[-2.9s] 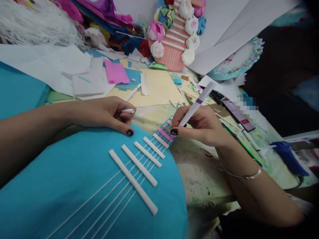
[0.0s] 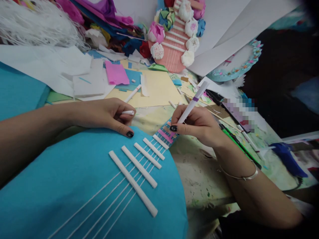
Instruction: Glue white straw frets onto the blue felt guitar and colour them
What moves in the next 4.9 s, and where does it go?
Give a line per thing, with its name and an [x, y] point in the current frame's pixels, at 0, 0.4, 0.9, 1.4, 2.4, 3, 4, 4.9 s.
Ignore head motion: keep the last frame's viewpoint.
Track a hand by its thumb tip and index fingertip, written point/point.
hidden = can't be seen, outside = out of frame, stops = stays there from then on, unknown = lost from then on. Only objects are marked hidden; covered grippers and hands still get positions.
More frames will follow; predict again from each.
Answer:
right hand: [172, 128]/[174, 128] [171, 128]/[173, 127] [171, 127]/[171, 126] [170, 126]/[172, 126] [170, 130]/[173, 129] [172, 128]/[175, 128] [171, 126]/[173, 126] [167, 123]/[167, 124]

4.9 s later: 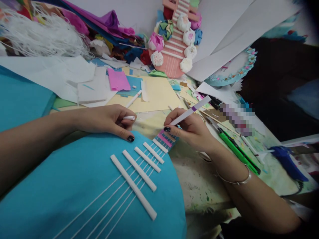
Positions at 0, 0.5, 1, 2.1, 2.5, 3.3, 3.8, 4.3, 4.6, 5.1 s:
blue felt guitar: [118, 193] [122, 188] [156, 138] stops
white marker with purple band: [189, 112] [213, 102] [214, 100] [176, 124] [177, 134] [119, 88] [121, 91] [126, 89] [122, 90] [121, 85]
white cap of the purple marker: [129, 118] [129, 111] [120, 97] [137, 118] [138, 129] hidden hidden hidden hidden hidden
left hand: [133, 138]/[120, 122] [135, 134]/[120, 117] [135, 104]/[116, 106] [139, 120]/[136, 127] [144, 124]/[143, 133] [113, 93]/[107, 103] [120, 99]/[114, 104] [123, 97]/[112, 101] [125, 99]/[113, 103] [129, 100]/[117, 108]
right hand: [166, 128]/[166, 128] [184, 108]/[185, 108] [205, 99]/[204, 93] [172, 130]/[166, 122] [171, 140]/[165, 133] [187, 112]/[184, 110] [198, 99]/[201, 95] [208, 93]/[212, 91] [205, 94]/[209, 92] [197, 84]/[194, 92]

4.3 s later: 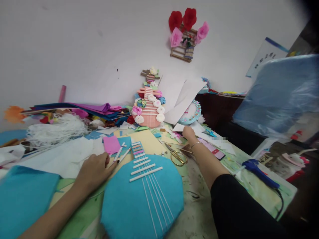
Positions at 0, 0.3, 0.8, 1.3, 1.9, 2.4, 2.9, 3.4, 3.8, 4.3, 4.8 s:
blue felt guitar: [145, 187] [145, 187] [145, 187] [158, 188] [171, 184] [167, 187] stops
white marker with yellow and red bands: hidden hidden [169, 141] [167, 149] [167, 162] [162, 175] [161, 172] [162, 179] [167, 195] [183, 183] [175, 157]
white cap of the yellow marker: hidden hidden hidden [176, 139] [184, 153] [180, 169] [179, 165] [153, 154] [140, 186] [129, 174] [142, 179]
left hand: [117, 159]/[108, 165] [119, 160]/[109, 167] [122, 162]/[114, 172] [135, 169]/[124, 171] [141, 178]/[138, 180] [141, 185]/[136, 195] [142, 182]/[138, 186] [138, 181]/[142, 179] [137, 184]/[140, 188] [131, 170]/[123, 189] [145, 177]/[144, 185]
right hand: [182, 132]/[184, 130] [180, 134]/[182, 132] [165, 140]/[167, 142] [171, 150]/[169, 145] [165, 163]/[166, 162] [162, 163]/[164, 177] [162, 158]/[162, 174] [155, 171]/[159, 184] [154, 198]/[157, 208] [169, 189]/[164, 193] [173, 151]/[167, 153]

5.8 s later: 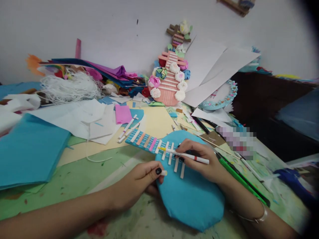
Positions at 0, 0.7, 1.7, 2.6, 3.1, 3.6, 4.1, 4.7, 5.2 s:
blue felt guitar: [183, 174] [183, 173] [183, 174] [184, 174] [184, 174] [183, 174] [186, 177] [172, 179] [170, 180]
white marker with yellow and red bands: [184, 155] [186, 148] [187, 151] [187, 151] [187, 151] [187, 148] [194, 136] [190, 145] [191, 151]
white cap of the yellow marker: [163, 173] [164, 173] [163, 173] [164, 173] [164, 174] [164, 174] [167, 177] [169, 188] [169, 191]
left hand: [168, 168]/[160, 181] [167, 170]/[161, 182] [167, 169]/[161, 183] [167, 169]/[161, 182] [168, 169]/[161, 182] [167, 170]/[161, 182] [169, 172]/[163, 185] [165, 184]/[165, 198] [165, 188]/[168, 201]
right hand: [183, 158]/[178, 153] [184, 152]/[180, 147] [185, 152]/[182, 149] [184, 153]/[181, 150] [185, 153]/[181, 150] [183, 150]/[180, 145] [182, 137]/[179, 131] [168, 135]/[180, 146] [168, 136]/[182, 151]

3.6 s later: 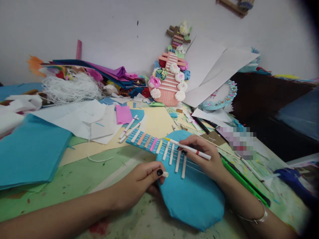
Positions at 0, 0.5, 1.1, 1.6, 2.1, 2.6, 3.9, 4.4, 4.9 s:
blue felt guitar: [184, 173] [187, 175] [179, 176] [177, 178] stops
white marker with yellow and red bands: [187, 148] [194, 136] [190, 144] [191, 150] [192, 150] [191, 130] [194, 131] stops
white cap of the yellow marker: [165, 174] [168, 177] [169, 188] [170, 190] stops
left hand: [168, 169]/[161, 182] [169, 172]/[163, 185] [166, 184]/[166, 198] [166, 187]/[169, 201] [166, 188]/[167, 201] [163, 188]/[168, 200] [160, 189]/[170, 199] [162, 189]/[170, 200] [161, 188]/[168, 201]
right hand: [184, 150]/[181, 145] [182, 137]/[179, 131] [169, 135]/[180, 146] [169, 136]/[182, 150] [171, 136]/[178, 148] [168, 140]/[168, 144] [171, 137]/[170, 142] [168, 141]/[168, 145] [170, 141]/[169, 145]

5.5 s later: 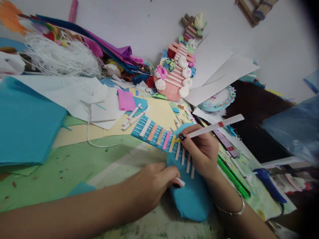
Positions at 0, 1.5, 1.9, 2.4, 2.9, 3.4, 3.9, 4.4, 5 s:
white marker with yellow and red bands: [210, 128] [210, 134] [209, 131] [219, 132] [199, 152] [196, 153] [196, 153] [199, 151] [199, 152]
white cap of the yellow marker: [180, 182] [181, 182] [181, 182] [180, 180] [172, 165] stops
left hand: [173, 178]/[177, 190] [173, 178]/[177, 190] [173, 178]/[177, 190] [174, 176]/[175, 188] [168, 160]/[165, 176] stops
right hand: [183, 136]/[183, 139] [180, 142]/[180, 147] [181, 140]/[180, 144] [187, 136]/[185, 135] [188, 149]/[184, 144] [186, 151]/[182, 148] [187, 152]/[183, 148] stops

